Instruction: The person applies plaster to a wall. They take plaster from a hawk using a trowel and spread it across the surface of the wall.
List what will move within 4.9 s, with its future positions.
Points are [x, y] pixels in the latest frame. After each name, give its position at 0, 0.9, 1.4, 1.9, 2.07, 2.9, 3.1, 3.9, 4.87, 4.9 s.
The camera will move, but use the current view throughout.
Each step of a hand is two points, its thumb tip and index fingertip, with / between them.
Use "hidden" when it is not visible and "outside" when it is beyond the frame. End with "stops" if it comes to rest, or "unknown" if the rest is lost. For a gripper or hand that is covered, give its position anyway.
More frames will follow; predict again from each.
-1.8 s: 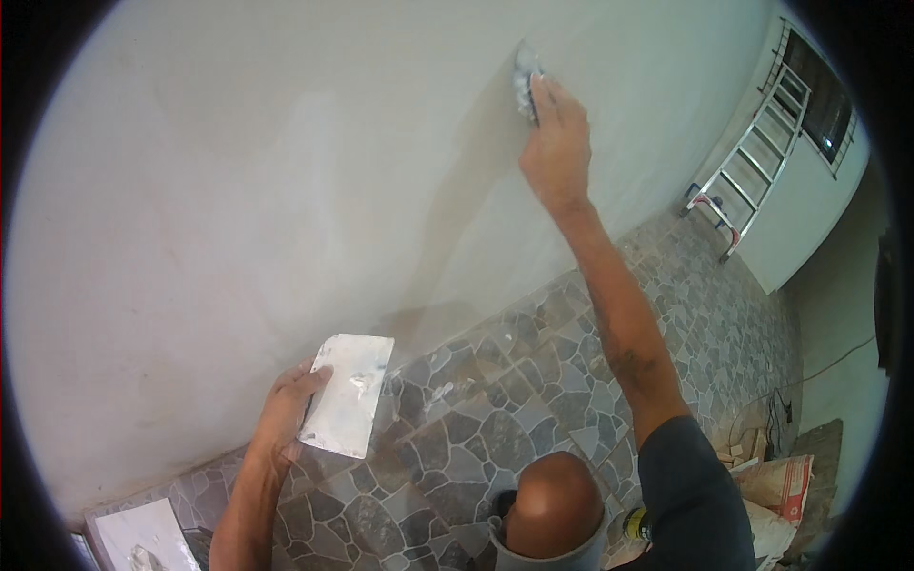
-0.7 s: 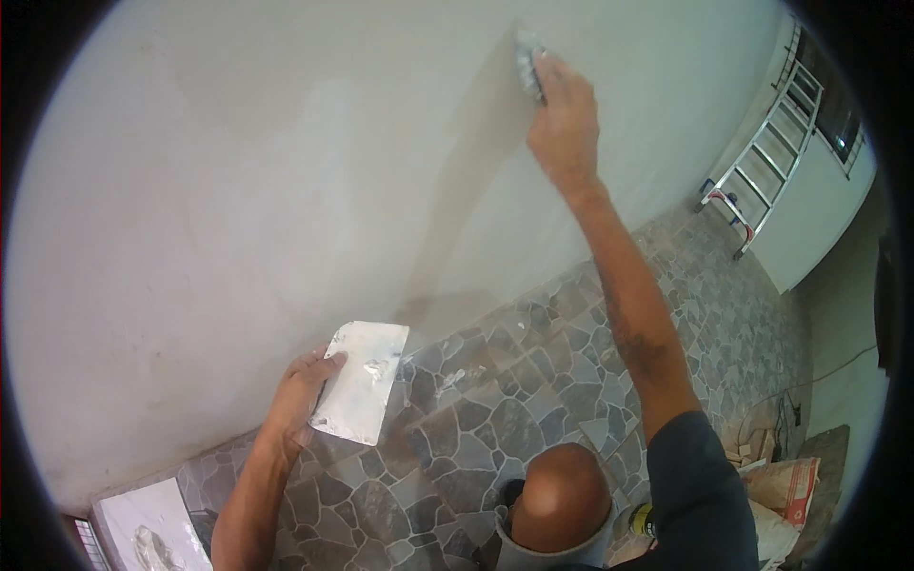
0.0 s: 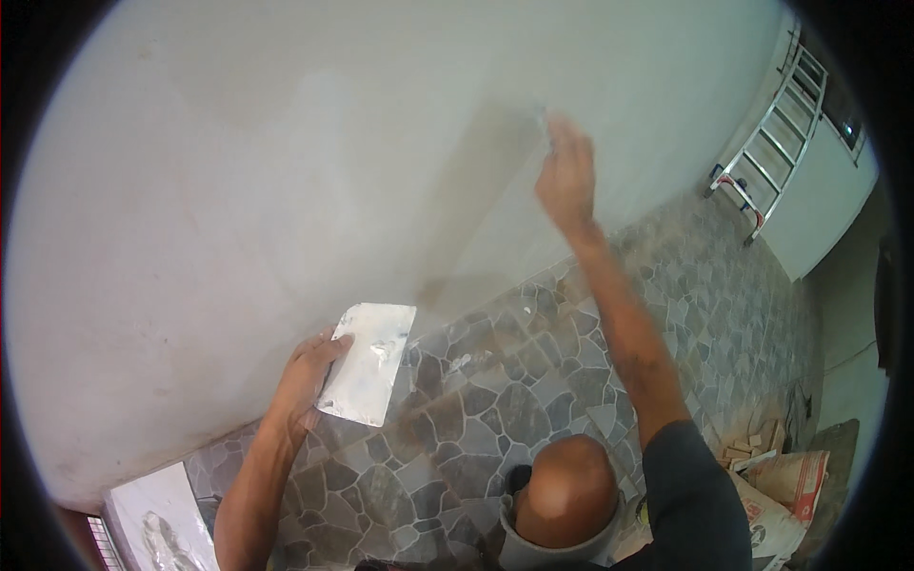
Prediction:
white plaster-coated scraper (hawk): [367, 363] [364, 344] [368, 344] [369, 345] [369, 343] [365, 340] [377, 335] [375, 332] [371, 343] [372, 343]
grey metal plastering trowel: [547, 134] [517, 196] [477, 183] [575, 51] [559, 4] [506, 213] [498, 243] [467, 326] outside outside
left hand: [349, 338]/[363, 333] [348, 327]/[362, 321] [349, 326]/[362, 321] [351, 326]/[365, 321] [349, 326]/[365, 320] [345, 324]/[360, 320] [355, 316]/[370, 314] [349, 307]/[366, 296] [351, 323]/[366, 313] [351, 323]/[366, 314]
right hand: [550, 151]/[544, 116] [527, 208]/[518, 175] [484, 202]/[469, 172] [572, 74]/[569, 38] [566, 33]/[561, 1] [514, 230]/[505, 217] [510, 257]/[502, 251] [505, 340]/[456, 330] [571, 14]/outside [566, 13]/outside

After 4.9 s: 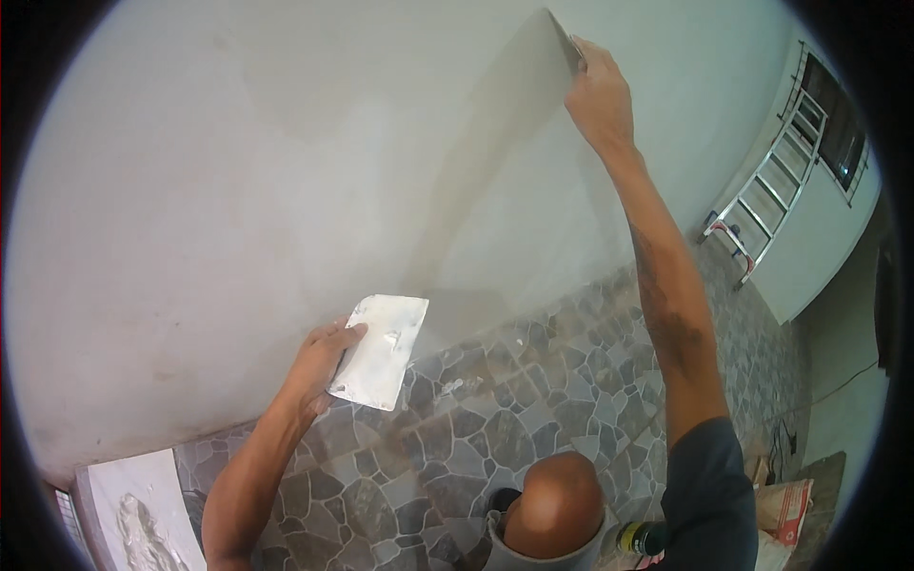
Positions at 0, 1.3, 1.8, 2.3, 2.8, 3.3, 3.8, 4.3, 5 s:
white plaster-coated scraper (hawk): [378, 351] [373, 358] [381, 359] [376, 358] [376, 361] [373, 358] [378, 357] [370, 356] [401, 332]
grey metal plastering trowel: [567, 46] [517, 82] [584, 42] [472, 184] [593, 79] [506, 148] [527, 134] [452, 187] [483, 296]
left hand: [361, 329]/[375, 324] [363, 336]/[376, 330] [366, 337]/[378, 331] [357, 336]/[369, 332] [361, 337]/[375, 331] [359, 338]/[372, 333] [362, 336]/[373, 330] [355, 333]/[367, 330] [390, 313]/[405, 312]
right hand: [581, 69]/[574, 42] [529, 110]/[528, 76] [587, 61]/[579, 30] [474, 203]/[466, 172] [590, 107]/[590, 77] [512, 167]/[513, 134] [532, 147]/[528, 109] [465, 202]/[453, 170] [510, 313]/[479, 268]

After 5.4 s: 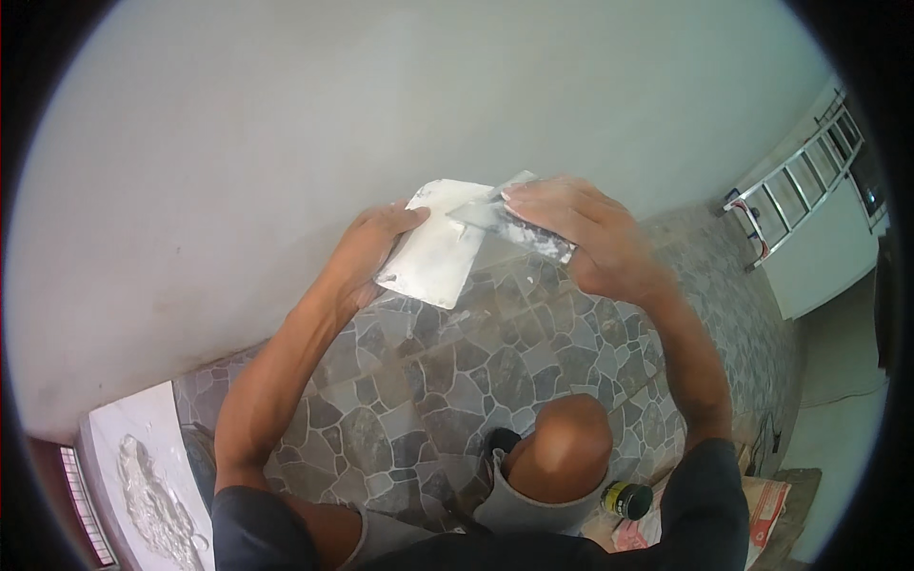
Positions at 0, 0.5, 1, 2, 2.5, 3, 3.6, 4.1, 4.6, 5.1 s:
white plaster-coated scraper (hawk): [434, 243] [436, 253] [405, 268] [409, 274] [414, 275] [422, 273] [420, 274] [422, 272] [350, 347] hidden
grey metal plastering trowel: [511, 218] [503, 250] [711, 4] outside outside [641, 37] [621, 20] [651, 59] [591, 235] [762, 183]
left hand: [425, 208]/[440, 207] [421, 224]/[432, 221] [393, 246]/[403, 244] [401, 253]/[411, 251] [405, 254]/[416, 252] [414, 248]/[425, 246] [408, 251]/[418, 246] [412, 247]/[423, 242] [319, 318]/[335, 299] unknown
right hand: [557, 233]/[518, 202] [542, 264]/[497, 253] [712, 18]/[710, 5] [669, 5]/outside [693, 2]/outside [660, 50]/[658, 23] [627, 50]/[627, 18] [646, 83]/[646, 65] [610, 248]/[598, 246] [794, 187]/[764, 236]

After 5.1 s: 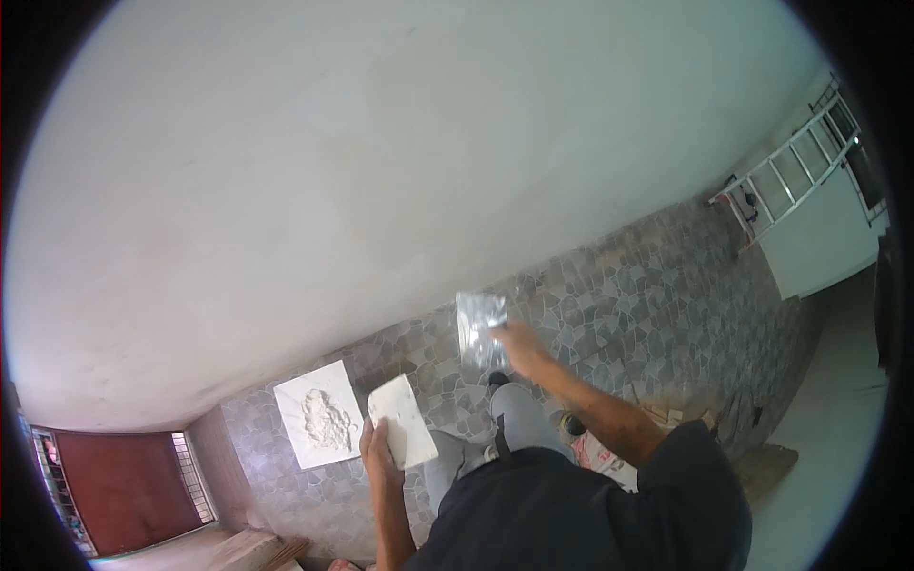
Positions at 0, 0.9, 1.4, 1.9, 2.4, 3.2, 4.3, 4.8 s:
white plaster-coated scraper (hawk): [401, 423] [355, 486] [354, 413] [364, 385] [350, 338] [339, 337] [281, 340] [279, 381]
grey metal plastering trowel: [483, 330] [489, 366] [509, 266] [493, 219] [501, 235] [499, 223] [511, 178] [493, 176]
left hand: [382, 421]/[384, 409] [334, 483]/[334, 469] [335, 415]/[339, 400] [343, 388]/[345, 377] [332, 339]/[339, 329] [316, 336]/[324, 326] [250, 328]/[261, 326] [245, 375]/[252, 370]
right hand: [489, 333]/[491, 338] [498, 372]/[496, 363] [525, 270]/[516, 264] [501, 222]/[497, 226] [507, 236]/[501, 238] [505, 223]/[502, 244] [517, 177]/[512, 190] [498, 172]/[498, 190]

